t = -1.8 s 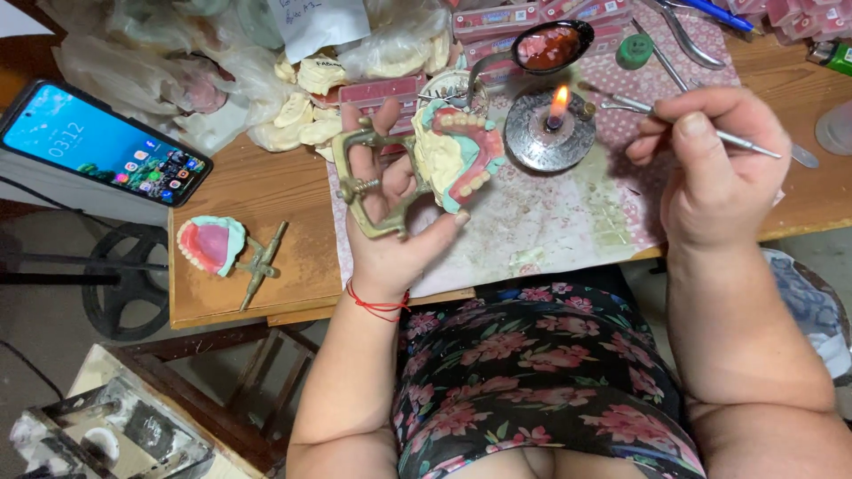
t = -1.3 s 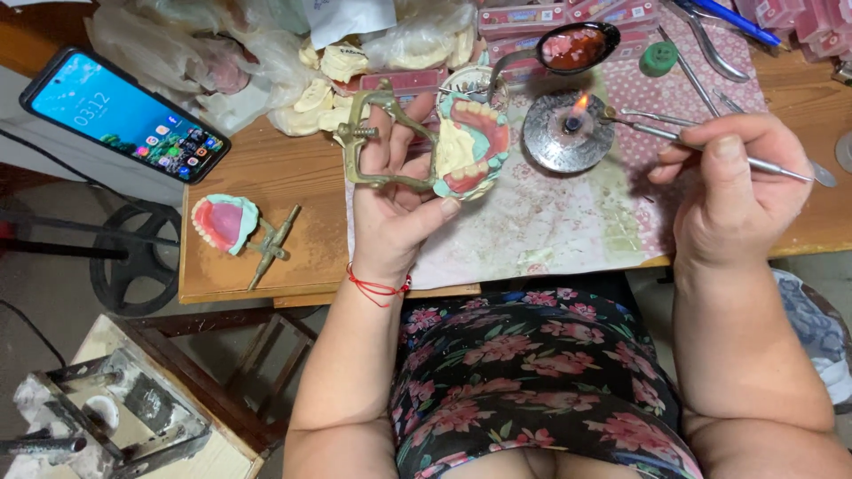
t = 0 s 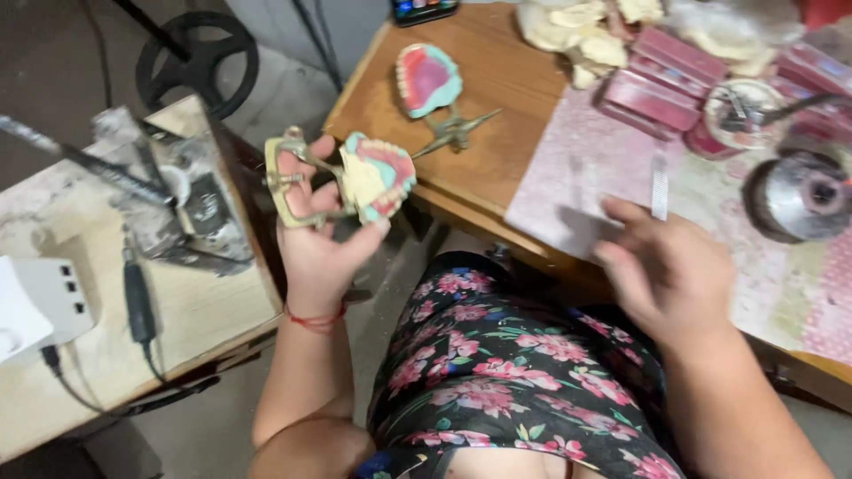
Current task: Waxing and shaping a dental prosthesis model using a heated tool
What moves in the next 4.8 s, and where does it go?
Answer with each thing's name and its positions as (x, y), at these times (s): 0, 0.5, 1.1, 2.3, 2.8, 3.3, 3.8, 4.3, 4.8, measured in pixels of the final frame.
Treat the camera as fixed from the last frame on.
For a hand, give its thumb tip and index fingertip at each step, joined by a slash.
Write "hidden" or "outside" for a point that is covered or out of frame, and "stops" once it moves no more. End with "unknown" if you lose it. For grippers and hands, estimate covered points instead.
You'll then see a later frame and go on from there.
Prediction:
lower denture cast on brass articulator frame: (346, 178) (320, 159) (396, 144) (442, 135) stops
upper denture cast on brass articulator arm: (431, 88) (412, 105) (531, 156) (698, 211) (699, 180) (694, 180) (694, 179) (695, 178) (695, 186)
double-ended metal wax spatula: (659, 193) (486, 105) (659, 183) outside outside (760, 283) (728, 288) (730, 277) (795, 285)
left hand: (386, 219)/(304, 145) (365, 188)/(284, 136) (428, 180)/(360, 125) (657, 260)/(687, 189) (649, 228)/(691, 150) (645, 222)/(694, 150) (647, 222)/(695, 153) (645, 218)/(693, 152) (657, 228)/(692, 156)
right hand: (600, 247)/(621, 246) (450, 147)/(471, 141) (614, 152)/(656, 152) outside outside (737, 272)/(770, 292) (713, 285)/(710, 295) (705, 269)/(732, 279) (756, 266)/(798, 284)

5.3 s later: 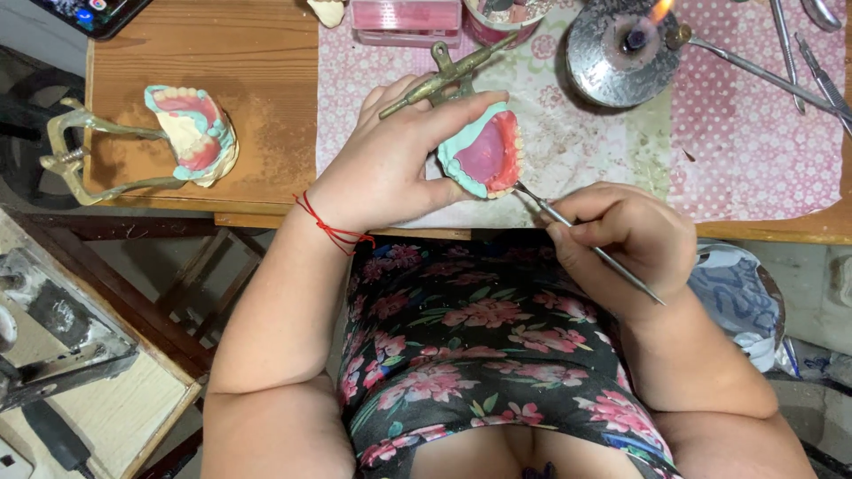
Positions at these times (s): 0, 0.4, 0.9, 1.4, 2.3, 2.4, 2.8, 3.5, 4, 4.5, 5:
double-ended metal wax spatula: (588, 243) (560, 225) (588, 239) (556, 218) (533, 182) (524, 183) (505, 165) hidden hidden hidden (723, 91)
left hand: (466, 190)/(499, 94) (462, 192)/(506, 96) (466, 192)/(502, 98) (473, 191)/(503, 99) (473, 186)/(496, 101) (464, 184)/(495, 104) (470, 189)/(492, 102) (469, 183)/(501, 88) (470, 186)/(498, 91) (455, 188)/(489, 97) (467, 203)/(493, 111)
right hand: (550, 225)/(581, 246) (527, 214)/(546, 230) (551, 213)/(579, 238) (530, 210)/(541, 220) (503, 169)/(513, 169) (495, 165)/(511, 169) (477, 155)/(495, 168) unknown

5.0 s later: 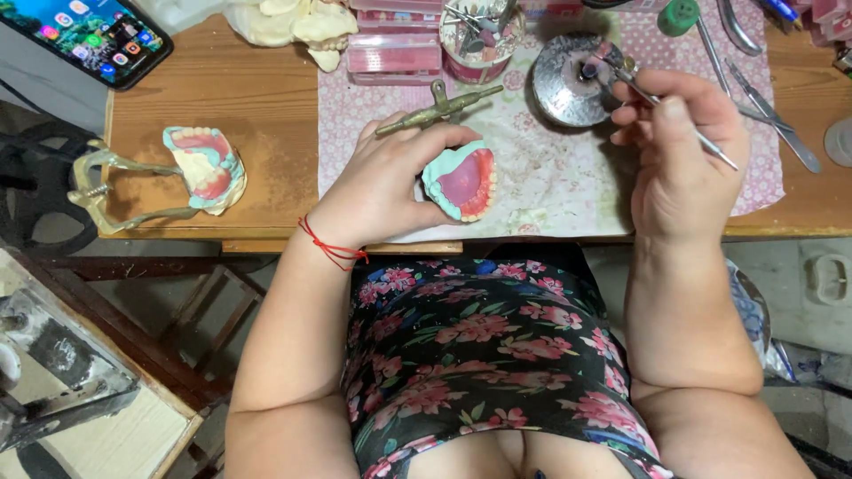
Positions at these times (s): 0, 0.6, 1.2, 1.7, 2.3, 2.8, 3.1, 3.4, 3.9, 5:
double-ended metal wax spatula: (664, 112) (580, 194) (567, 221) (566, 211) (573, 228) (552, 245) (540, 228) (571, 239) (553, 244) (577, 224)
right hand: (658, 100)/(650, 80) (568, 192)/(557, 182) (556, 214)/(537, 212) (551, 205)/(531, 204) (559, 219)/(539, 224) (550, 242)/(519, 239) (535, 233)/(510, 226) (565, 231)/(535, 233) (550, 239)/(520, 233) (571, 218)/(537, 214)

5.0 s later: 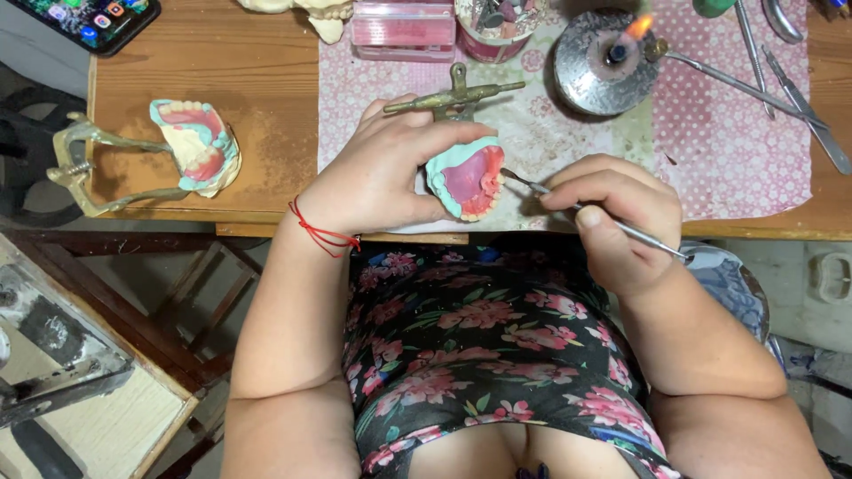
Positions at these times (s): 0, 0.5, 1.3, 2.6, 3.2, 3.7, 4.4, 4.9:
double-ended metal wax spatula: (592, 214) (587, 211) (614, 170) (606, 155) (581, 164) (507, 175) (496, 157) (523, 151)
left hand: (458, 215)/(486, 134) (460, 216)/(486, 134) (454, 218)/(492, 136) (456, 210)/(495, 136) (454, 210)/(495, 130) (464, 204)/(495, 127) (477, 211)/(491, 128) (470, 211)/(494, 126)
right hand: (588, 208)/(549, 201) (573, 192)/(536, 205) (602, 169)/(571, 175) (585, 152)/(554, 165) (544, 195)/(546, 186) (502, 165)/(504, 181) (485, 160)/(487, 163) (520, 161)/(523, 166)

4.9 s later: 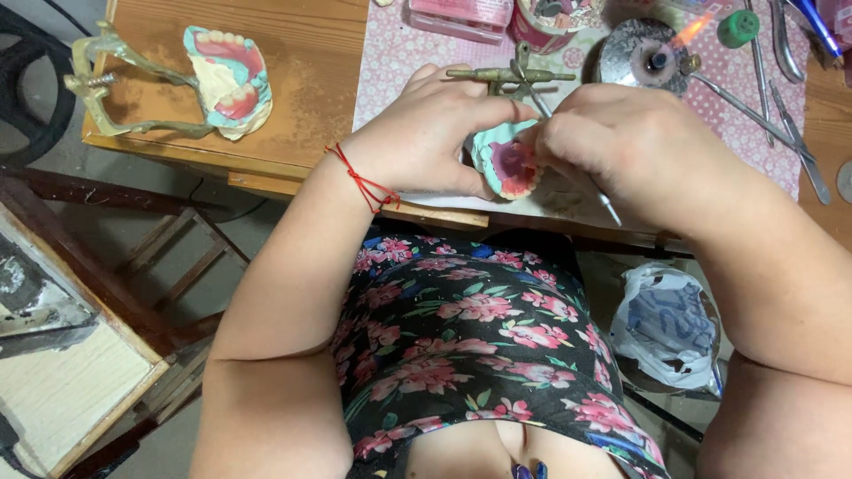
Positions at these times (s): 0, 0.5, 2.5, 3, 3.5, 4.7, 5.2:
double-ended metal wax spatula: (566, 144) (523, 163) hidden hidden (818, 47) hidden hidden
left hand: (496, 199)/(532, 119) (494, 197)/(532, 121) (488, 196)/(528, 119) (481, 193)/(527, 120) (478, 194)/(526, 117) (476, 189)/(526, 115) (484, 190)/(527, 112)
right hand: (559, 154)/(565, 158) (525, 161)/(536, 172) unknown

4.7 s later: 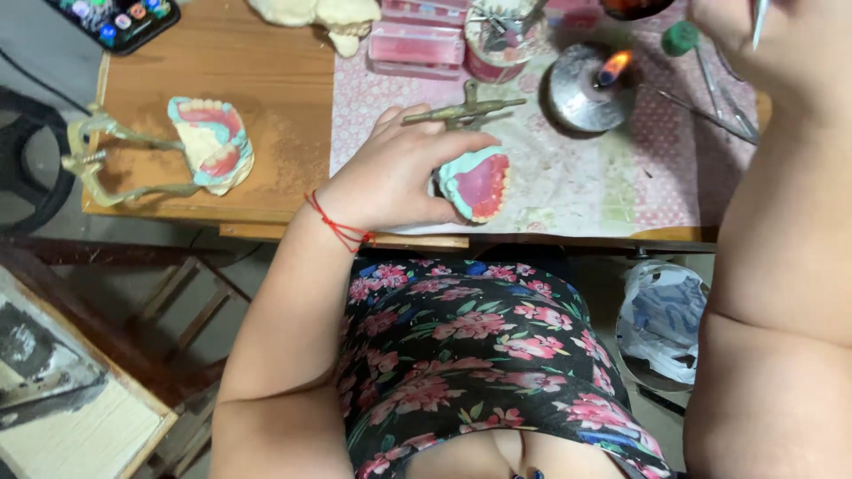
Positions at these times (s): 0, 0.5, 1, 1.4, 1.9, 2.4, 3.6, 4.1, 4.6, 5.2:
upper denture cast on brass articulator arm: (475, 178) (472, 177) (450, 128) (441, 155) (463, 140) (546, 40) (525, 90) (519, 71) (524, 78) (522, 82)
double-ended metal wax spatula: hidden hidden (797, 47) (664, 119) (692, 95) (723, 77) (703, 75) (748, 70) (730, 52) (655, 120)
round metal spirit burner: (592, 89) (592, 89) (592, 89) (593, 93) (591, 69) stops
left hand: (454, 218)/(491, 144) (460, 218)/(491, 141) (466, 189)/(468, 86) (479, 226)/(439, 114) (489, 201)/(458, 97) (543, 115)/outside (528, 137)/(546, 46) (499, 129)/(531, 23) (505, 131)/(536, 31) (508, 131)/(538, 39)

